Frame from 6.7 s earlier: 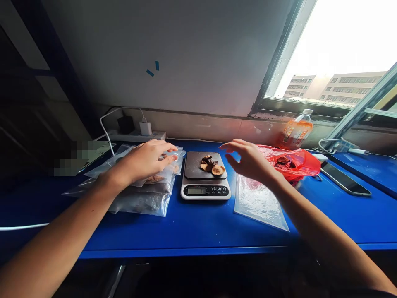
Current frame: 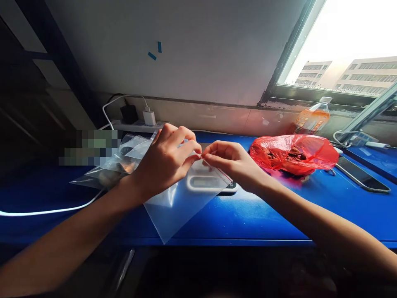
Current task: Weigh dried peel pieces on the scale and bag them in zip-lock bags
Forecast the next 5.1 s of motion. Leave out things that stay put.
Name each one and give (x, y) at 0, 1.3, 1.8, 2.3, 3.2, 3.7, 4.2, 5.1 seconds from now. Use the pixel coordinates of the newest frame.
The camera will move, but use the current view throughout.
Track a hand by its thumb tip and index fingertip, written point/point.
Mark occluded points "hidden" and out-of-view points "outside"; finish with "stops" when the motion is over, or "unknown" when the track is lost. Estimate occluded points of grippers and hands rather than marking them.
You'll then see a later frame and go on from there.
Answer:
clear zip-lock bag: (183, 195) (173, 207) (186, 171) (173, 153) (172, 152) (155, 155) (148, 150) (219, 180)
handful of dried peel pieces: (221, 157) (221, 157) (221, 157) (212, 156) (223, 114) (175, 120) (166, 139) (216, 186)
left hand: (198, 152)/(199, 154) (207, 176)/(209, 178) (209, 199)/(222, 143) (202, 173)/(196, 113) (207, 167)/(185, 109) (195, 146)/(160, 96) (200, 148)/(153, 92) (197, 144)/(189, 137)
right hand: (203, 158)/(204, 162) (199, 205)/(197, 172) (213, 172)/(217, 147) (203, 164)/(204, 154) (197, 119)/(206, 126) (147, 82)/(168, 130) (166, 125)/(184, 140) (235, 145)/(233, 140)

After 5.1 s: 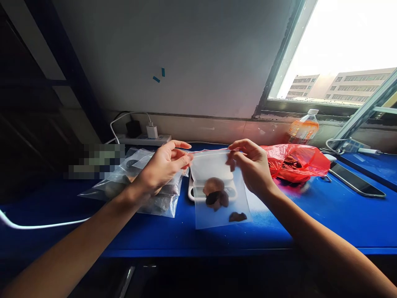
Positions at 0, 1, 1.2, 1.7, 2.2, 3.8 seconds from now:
clear zip-lock bag: (218, 189) (212, 187) (215, 190) (232, 207) (224, 199) (160, 148)
handful of dried peel pieces: (216, 195) (210, 200) (212, 202) (228, 216) (222, 207) hidden
left hand: (198, 156)/(191, 150) (190, 158)/(182, 152) (192, 161)/(188, 154) (208, 170)/(207, 168) (201, 163)/(202, 167) (192, 155)/(191, 147)
right hand: (232, 156)/(230, 151) (229, 156)/(231, 147) (222, 162)/(221, 146) (215, 170)/(206, 160) (222, 161)/(222, 147) unknown

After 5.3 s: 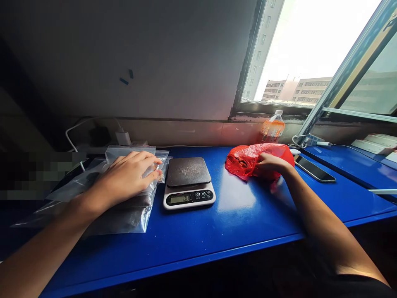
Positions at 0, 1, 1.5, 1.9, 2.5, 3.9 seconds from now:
handful of dried peel pieces: hidden (264, 155) (243, 153) (196, 161) (204, 158) (189, 172)
left hand: (159, 170)/(159, 165) (160, 171)/(161, 167) (161, 170)/(161, 167) (161, 173)/(162, 169) (167, 173)/(170, 168) (168, 173)/(168, 169)
right hand: (256, 168)/(259, 168) (262, 155)/(263, 153) (243, 158)/(240, 153) (192, 168)/(191, 162) (196, 161)/(201, 158) (198, 161)/(194, 162)

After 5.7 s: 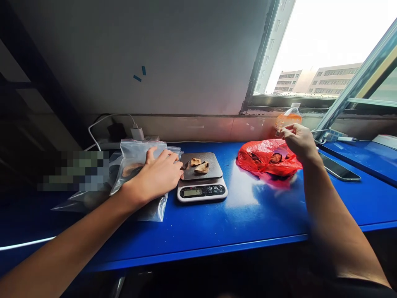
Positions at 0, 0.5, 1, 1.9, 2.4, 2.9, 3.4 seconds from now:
left hand: (179, 169)/(179, 172) (180, 166)/(185, 166) (165, 159)/(168, 159) (161, 169)/(167, 161) (161, 169)/(167, 161) (162, 166)/(168, 162) (164, 166)/(168, 162)
right hand: (283, 130)/(280, 130) (288, 153)/(274, 143) (269, 158)/(271, 158) (268, 148)/(272, 152) (273, 160)/(276, 164) (266, 155)/(275, 159) (270, 155)/(272, 158)

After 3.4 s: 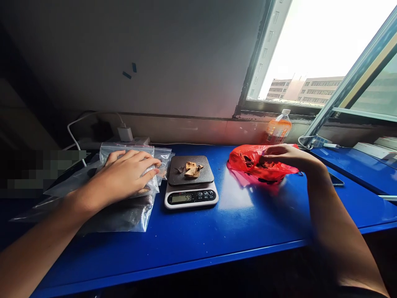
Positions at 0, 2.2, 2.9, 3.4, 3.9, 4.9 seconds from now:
left hand: (152, 170)/(158, 165) (155, 173)/(161, 169) (153, 171)/(160, 168) (157, 173)/(161, 168) (151, 179)/(161, 170) (151, 173)/(161, 169)
right hand: (261, 160)/(263, 163) (264, 161)/(267, 163) (261, 138)/(267, 131) unknown

